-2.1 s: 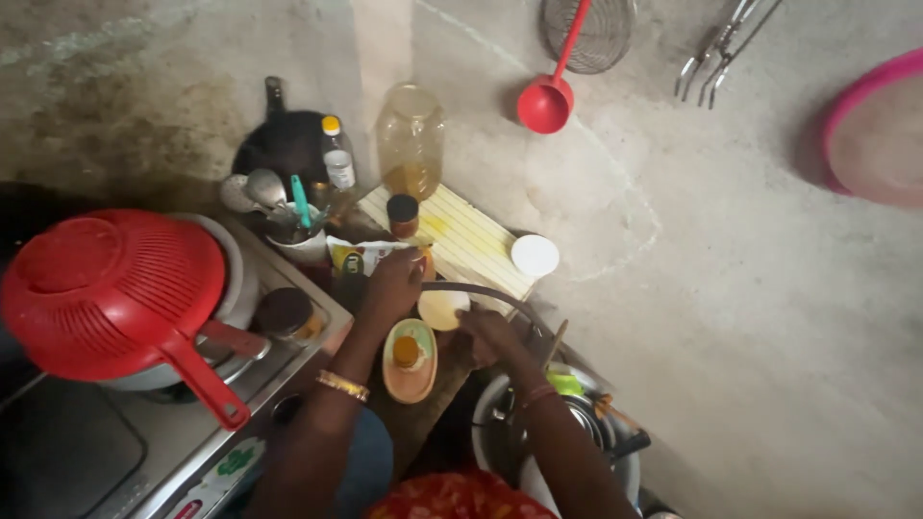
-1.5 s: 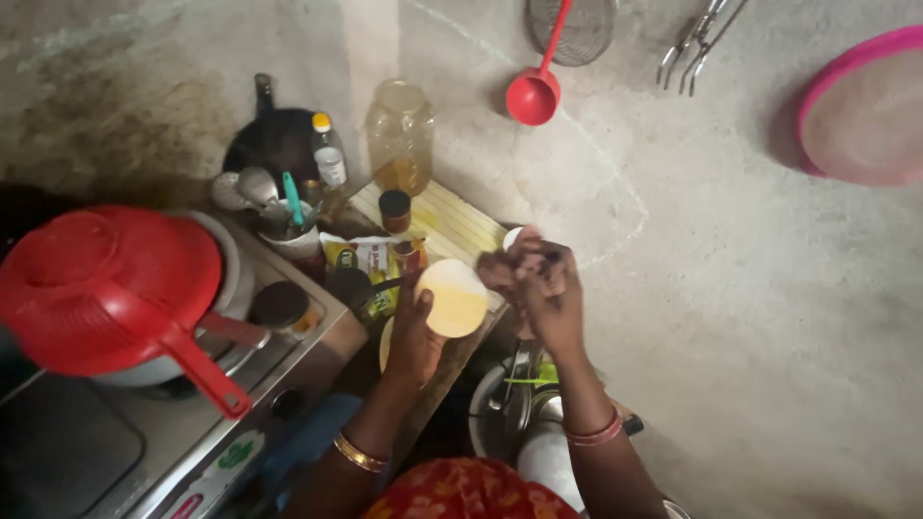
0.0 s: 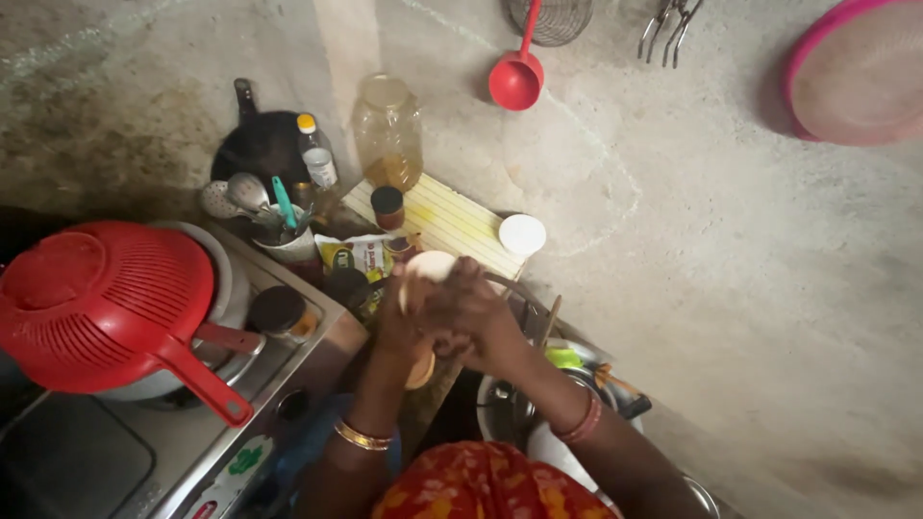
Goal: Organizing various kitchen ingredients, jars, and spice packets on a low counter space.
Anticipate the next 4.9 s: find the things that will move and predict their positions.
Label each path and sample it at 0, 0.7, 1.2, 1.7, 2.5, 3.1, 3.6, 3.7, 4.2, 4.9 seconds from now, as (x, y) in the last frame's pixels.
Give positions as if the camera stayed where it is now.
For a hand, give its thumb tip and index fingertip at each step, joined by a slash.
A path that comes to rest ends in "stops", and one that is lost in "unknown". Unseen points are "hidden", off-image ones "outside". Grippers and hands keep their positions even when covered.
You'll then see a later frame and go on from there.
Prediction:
small round container with pale yellow lid: (430, 277) (423, 282) (419, 291) (461, 328) (450, 286) (447, 299) (455, 237) (464, 233) (461, 247) (459, 287)
brownish-pink cloth: (450, 306) (445, 328) (488, 318) (517, 288) (451, 325) (475, 276) (492, 275) (493, 274) (504, 242) (504, 280)
left hand: (397, 270)/(432, 260) (386, 278)/(410, 258) (384, 278)/(414, 264) (430, 304)/(462, 289) (415, 280)/(444, 269) (411, 270)/(451, 257) (423, 229)/(438, 202) (433, 229)/(440, 199) (435, 227)/(456, 217) (435, 241)/(443, 232)
right hand: (443, 331)/(430, 311) (439, 343)/(426, 319) (485, 339)/(462, 321) (558, 251)/(512, 246) (442, 358)/(434, 338) (455, 284)/(456, 263) (496, 214)/(482, 213) (499, 219)/(476, 215) (494, 217)/(492, 208) (478, 250)/(479, 225)

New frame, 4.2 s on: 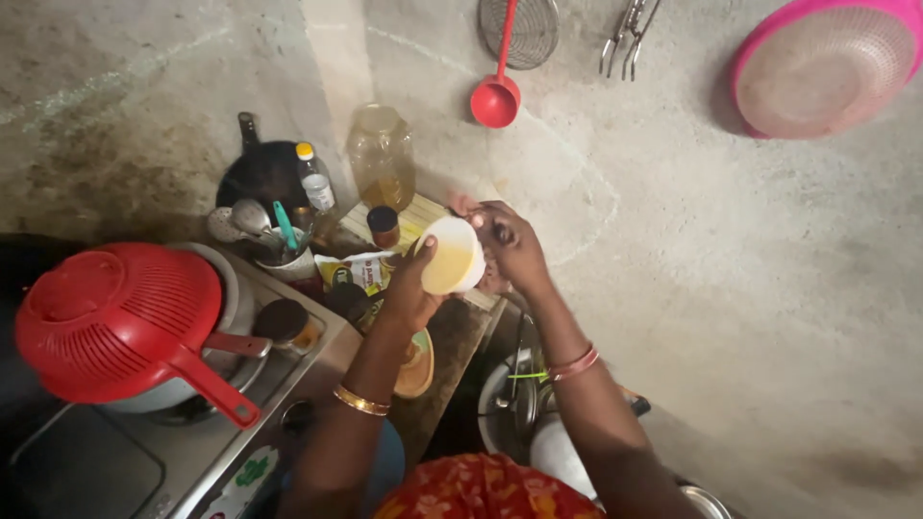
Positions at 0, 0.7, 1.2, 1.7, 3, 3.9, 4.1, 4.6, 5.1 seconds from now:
small round container with pale yellow lid: (450, 257) (450, 293) (445, 270) (448, 273) hidden (517, 236) (517, 238) (497, 233) (497, 234)
brownish-pink cloth: (489, 248) (490, 282) (482, 282) (484, 278) (437, 285) (543, 276) (543, 278) (511, 286) (531, 296)
left hand: (423, 237)/(443, 228) (425, 251)/(432, 243) (414, 253)/(418, 234) (421, 266)/(419, 246) (410, 262)/(428, 262) (440, 280)/(432, 259) (434, 301)/(429, 280) (411, 330)/(410, 313) (392, 362)/(377, 331)
right hand: (478, 225)/(476, 217) (464, 255)/(464, 233) (461, 251)/(462, 235) (465, 250)/(465, 231) (443, 299)/(422, 266) (530, 243)/(532, 250) (534, 240)/(532, 251) (516, 246)/(524, 255) (525, 286)/(523, 281)

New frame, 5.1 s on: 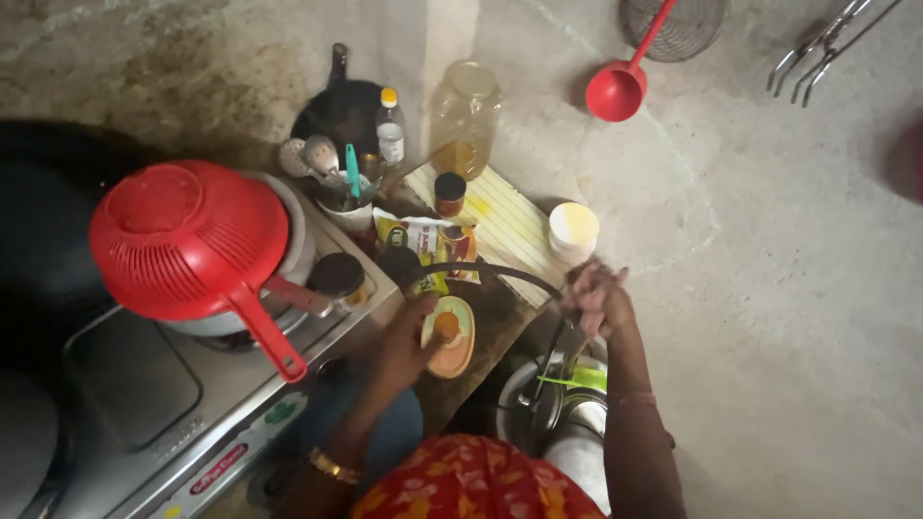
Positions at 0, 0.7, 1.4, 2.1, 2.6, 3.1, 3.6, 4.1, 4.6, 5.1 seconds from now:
brownish-pink cloth: (587, 297) (527, 353) (548, 318) (508, 345) (504, 325) (500, 342) (506, 334) (500, 335) (518, 327) (527, 321)
oval green and orange tub: (448, 337) (484, 336) (493, 323) (478, 301) (494, 323) (495, 333) (484, 329) (489, 325) (507, 327) (510, 325)
small round orange-yellow cap: (446, 326) (423, 352) hidden hidden hidden hidden hidden hidden hidden hidden
left hand: (439, 330)/(431, 296) (425, 365)/(423, 336) (475, 322)/(458, 276) (465, 308)/(444, 268) (489, 337)/(478, 303) (478, 336)/(477, 305) (472, 330)/(462, 281) (481, 332)/(465, 274) (495, 332)/(480, 277) (498, 327)/(476, 268)
right hand: (585, 285)/(583, 279) (504, 333)/(503, 325) (539, 309)/(530, 294) (510, 371)/(498, 333) (482, 365)/(483, 313) (502, 348)/(488, 317) (509, 308)/(512, 276) (495, 356)/(475, 326) (494, 344)/(492, 306) (503, 335)/(504, 295)

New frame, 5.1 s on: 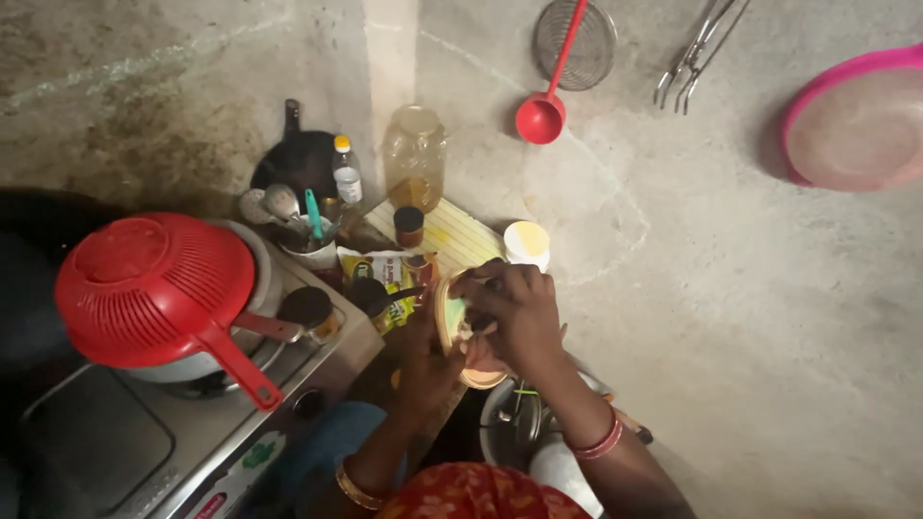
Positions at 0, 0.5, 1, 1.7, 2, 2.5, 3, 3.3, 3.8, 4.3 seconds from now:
brownish-pink cloth: (483, 324) (469, 322) (454, 354) (447, 356) (493, 353) (495, 286) (507, 306) (527, 362) (500, 305) (513, 309)
oval green and orange tub: (466, 327) (454, 326) (439, 319) (425, 281) (407, 278) (455, 316) (460, 333) (463, 370) (443, 310) (456, 334)
left hand: (461, 339)/(432, 286) (448, 333)/(424, 285) (415, 321)/(401, 284) (415, 292)/(385, 253) (385, 283)/(385, 260) (415, 311)/(442, 298) (423, 319)/(445, 311) (447, 327)/(466, 314) (421, 302)/(435, 292) (433, 312)/(462, 311)
right hand: (464, 341)/(459, 303) (467, 322)/(449, 286) (470, 382)/(437, 363) (444, 362)/(436, 321) (511, 292)/(497, 285) (488, 266)/(472, 247) (490, 282)/(480, 261) (494, 323)/(472, 310) (480, 307)/(488, 269) (509, 273)/(486, 275)

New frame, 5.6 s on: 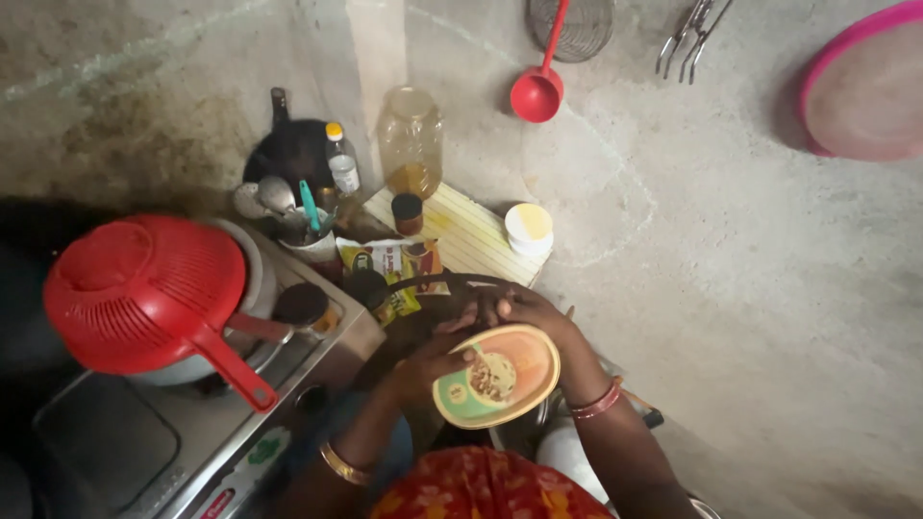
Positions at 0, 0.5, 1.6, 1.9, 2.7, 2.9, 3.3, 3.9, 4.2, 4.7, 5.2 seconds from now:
brownish-pink cloth: (485, 308) (486, 319) (455, 277) (466, 338) (456, 262) (460, 240) (457, 234) (435, 249) (420, 249) (450, 270) (480, 333)
oval green and orange tub: (495, 376) (442, 287) (451, 324) (453, 300) (451, 211) (457, 196) (454, 196) (464, 197) stops
red spice jar with black lid: (408, 213) (408, 213) (408, 213) (408, 213) (408, 213) (408, 213) (408, 213) (408, 213) (398, 212) (409, 233) (438, 260)
left hand: (459, 336)/(475, 318) (414, 299)/(437, 286) (441, 309)/(438, 284) (431, 305)/(424, 278) (407, 274)/(407, 261) (405, 296)/(399, 275) (390, 308)/(389, 293) (399, 313)/(399, 299) (408, 300)/(412, 289) (376, 238)/(406, 236) (393, 272)/(416, 257)
right hand: (510, 290)/(482, 306) (492, 290)/(467, 291) (446, 315)/(441, 275) (480, 365)/(456, 351) (477, 227)/(476, 226) (477, 212)/(478, 218) (477, 207)/(479, 208) (412, 221)/(435, 209) (394, 224)/(412, 198) (413, 257)/(403, 199) (442, 277)/(449, 232)

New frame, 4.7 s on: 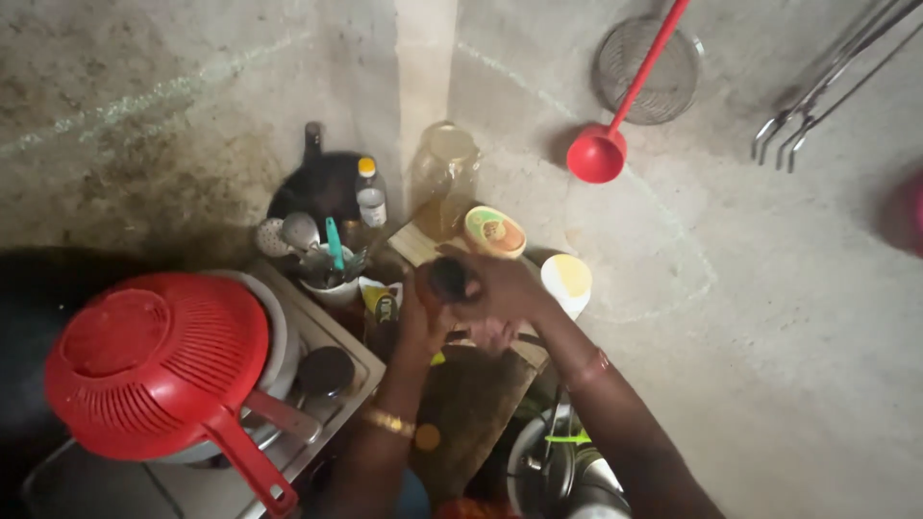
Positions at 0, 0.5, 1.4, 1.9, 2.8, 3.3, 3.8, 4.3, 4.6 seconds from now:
brownish-pink cloth: (490, 329) (526, 413) (542, 430) (575, 444) (563, 376) (520, 402) (546, 418) (542, 381) (536, 379)
red spice jar with black lid: (447, 284) (484, 327) (493, 386) (499, 424) (489, 379) (483, 394) (490, 389) (504, 371) (489, 363)
left hand: (404, 275)/(435, 273) (427, 327)/(450, 308) (483, 376)/(520, 374) (453, 385)/(495, 383) (471, 376)/(481, 336) (493, 404)/(481, 353) (495, 415)/(484, 358) (474, 366)/(469, 323) (473, 356)/(459, 318)
right hand: (451, 313)/(442, 246) (488, 349)/(496, 295) (503, 469)/(495, 448) (566, 470)/(529, 416) (576, 330)/(568, 318) (535, 406)/(507, 386) (541, 428)/(520, 410) (534, 364)/(529, 330) (528, 382)/(521, 367)

